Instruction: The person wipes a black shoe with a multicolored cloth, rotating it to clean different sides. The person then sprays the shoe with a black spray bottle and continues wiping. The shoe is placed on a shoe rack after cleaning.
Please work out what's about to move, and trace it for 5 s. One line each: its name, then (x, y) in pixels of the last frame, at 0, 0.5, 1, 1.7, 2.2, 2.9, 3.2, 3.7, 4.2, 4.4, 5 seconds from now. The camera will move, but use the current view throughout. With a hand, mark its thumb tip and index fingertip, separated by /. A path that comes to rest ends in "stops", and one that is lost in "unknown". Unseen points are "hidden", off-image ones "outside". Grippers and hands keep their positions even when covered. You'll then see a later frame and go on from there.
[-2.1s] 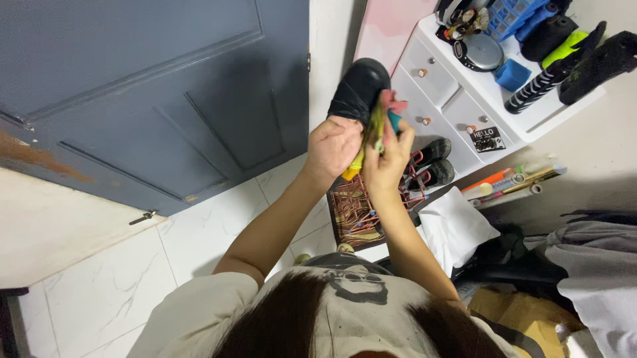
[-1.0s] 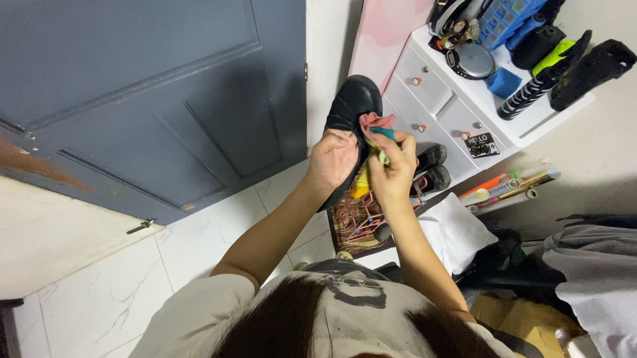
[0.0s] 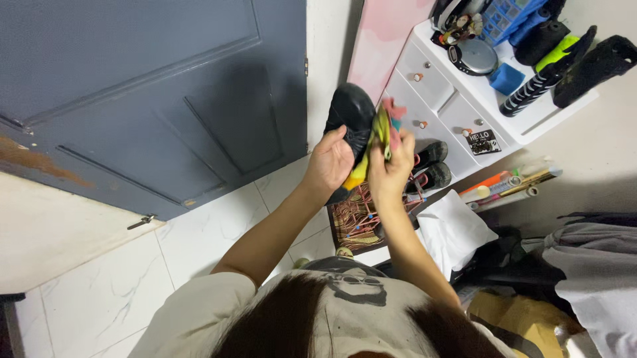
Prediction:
black leather shoe: (348, 129) (353, 131) (356, 125) (359, 114) (358, 111) (357, 123) (352, 114) (350, 125) (352, 122) (354, 124) (347, 121)
multicolored cloth: (380, 134) (383, 112) (388, 119) (387, 119) (389, 124) (390, 132) (370, 139) (378, 138) (379, 149) (382, 143) (371, 138)
left hand: (344, 125)/(350, 109) (359, 137)/(371, 122) (351, 116)/(365, 108) (349, 109)/(355, 121) (354, 120)/(380, 102) (333, 117)/(364, 108) (325, 115)/(353, 126) (317, 115)/(335, 128) (323, 120)/(331, 136) (330, 125)/(341, 135) (331, 124)/(348, 127)
right hand: (378, 145)/(380, 126) (387, 124)/(388, 98) (389, 126)/(393, 105) (387, 133)/(390, 112) (389, 141)/(389, 122) (391, 130)/(393, 117) (373, 152)/(370, 137) (373, 146)/(378, 134) (373, 162)/(374, 143) (381, 152)/(381, 137) (371, 152)/(371, 134)

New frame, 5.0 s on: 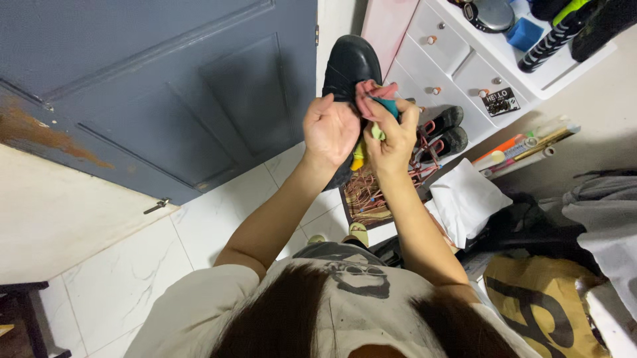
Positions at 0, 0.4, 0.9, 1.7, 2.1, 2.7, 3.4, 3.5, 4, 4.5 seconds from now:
black leather shoe: (348, 93) (351, 98) (355, 95) (336, 110) (339, 110) (350, 97) (351, 90) (350, 89) (359, 96) (349, 80)
multicolored cloth: (374, 111) (390, 116) (385, 130) (379, 115) (379, 113) (380, 118) (393, 127) (376, 117) (385, 138) (380, 160)
left hand: (331, 98)/(349, 100) (331, 103)/(347, 95) (332, 107)/(354, 105) (347, 95)/(389, 91) (355, 97)/(386, 84) (326, 91)/(378, 82) (292, 70)/(321, 107) (302, 69)/(340, 95) (309, 80)/(351, 90) (306, 68)/(328, 74)
right hand: (375, 127)/(374, 106) (383, 125)/(384, 107) (384, 129)/(387, 116) (373, 132)/(379, 114) (373, 122)/(375, 109) (375, 121)/(377, 108) (392, 120)/(394, 109) (376, 120)/(378, 106) (379, 133)/(383, 121) (379, 150)/(384, 140)

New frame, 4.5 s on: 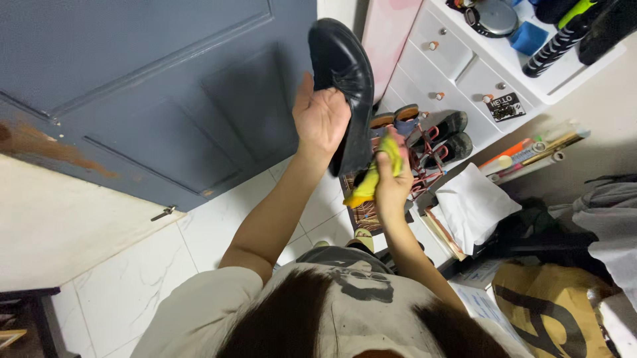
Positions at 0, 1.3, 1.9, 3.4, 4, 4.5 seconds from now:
black leather shoe: (348, 87) (358, 104) (347, 113) (345, 125) (345, 116) (346, 115)
multicolored cloth: (381, 165) (434, 102) (402, 104) (397, 105) (413, 106) (380, 123)
left hand: (306, 76)/(327, 82) (350, 109)/(371, 108) (352, 122)/(366, 120) (363, 134)/(370, 138) (346, 124)/(354, 123) (345, 119)/(372, 109)
right hand: (380, 155)/(384, 145) (433, 89)/(435, 76) (393, 111)/(399, 97) (398, 123)/(386, 98) (415, 115)/(415, 85) (376, 135)/(379, 120)

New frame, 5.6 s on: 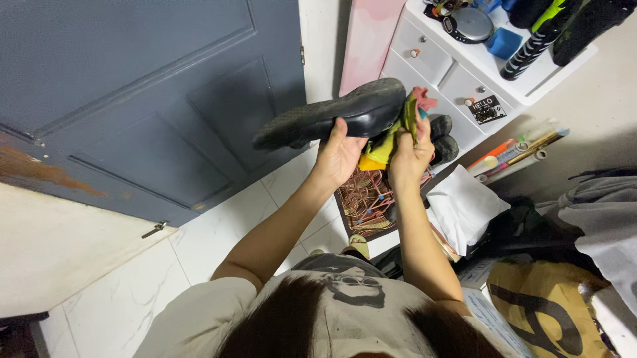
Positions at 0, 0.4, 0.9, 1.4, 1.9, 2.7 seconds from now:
black leather shoe: (334, 113) (331, 120) (327, 140) (324, 143) (325, 136) (330, 136)
multicolored cloth: (401, 127) (397, 127) (388, 108) (387, 111) (366, 121) (403, 128)
left hand: (338, 120)/(358, 101) (361, 117)/(369, 106) (368, 138)/(367, 119) (365, 143)/(365, 127) (350, 126)/(366, 113) (346, 129)/(364, 124)
right hand: (406, 131)/(410, 107) (400, 137)/(399, 106) (393, 124)/(386, 93) (395, 131)/(387, 101) (362, 142)/(362, 131) (413, 138)/(413, 100)

